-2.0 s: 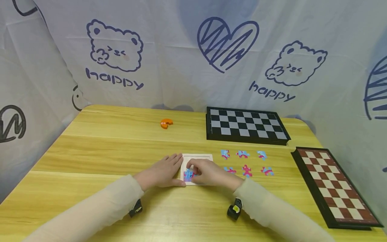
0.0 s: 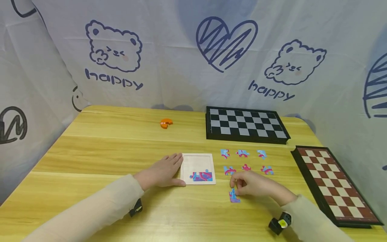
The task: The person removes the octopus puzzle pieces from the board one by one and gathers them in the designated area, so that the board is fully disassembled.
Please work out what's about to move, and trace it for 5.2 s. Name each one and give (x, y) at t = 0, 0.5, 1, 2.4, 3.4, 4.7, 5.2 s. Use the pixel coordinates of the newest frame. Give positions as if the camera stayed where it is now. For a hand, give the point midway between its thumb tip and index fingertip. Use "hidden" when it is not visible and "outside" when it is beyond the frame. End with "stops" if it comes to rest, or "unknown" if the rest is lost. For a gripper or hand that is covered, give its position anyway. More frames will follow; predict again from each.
purple and pink edge puzzle piece: (198, 177) (198, 177) (198, 177) (199, 176) (244, 183) (255, 197) (255, 197)
right hand: (230, 187) (216, 176) (200, 172) (201, 171) (243, 176) (239, 177) (216, 171)

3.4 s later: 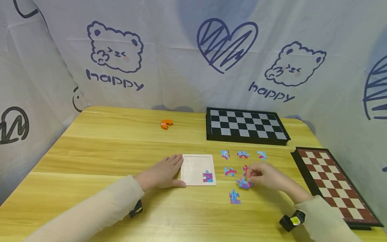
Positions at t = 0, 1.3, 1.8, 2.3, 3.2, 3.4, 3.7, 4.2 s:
purple and pink edge puzzle piece: (244, 184) (256, 198) stops
pink and blue corner puzzle piece: (208, 177) (208, 177) (208, 177) (208, 177) (217, 174) (226, 173) (254, 179) (278, 194)
right hand: (243, 177) (240, 178) (216, 172) (207, 173) (216, 166) (224, 166) (251, 172) (271, 184)

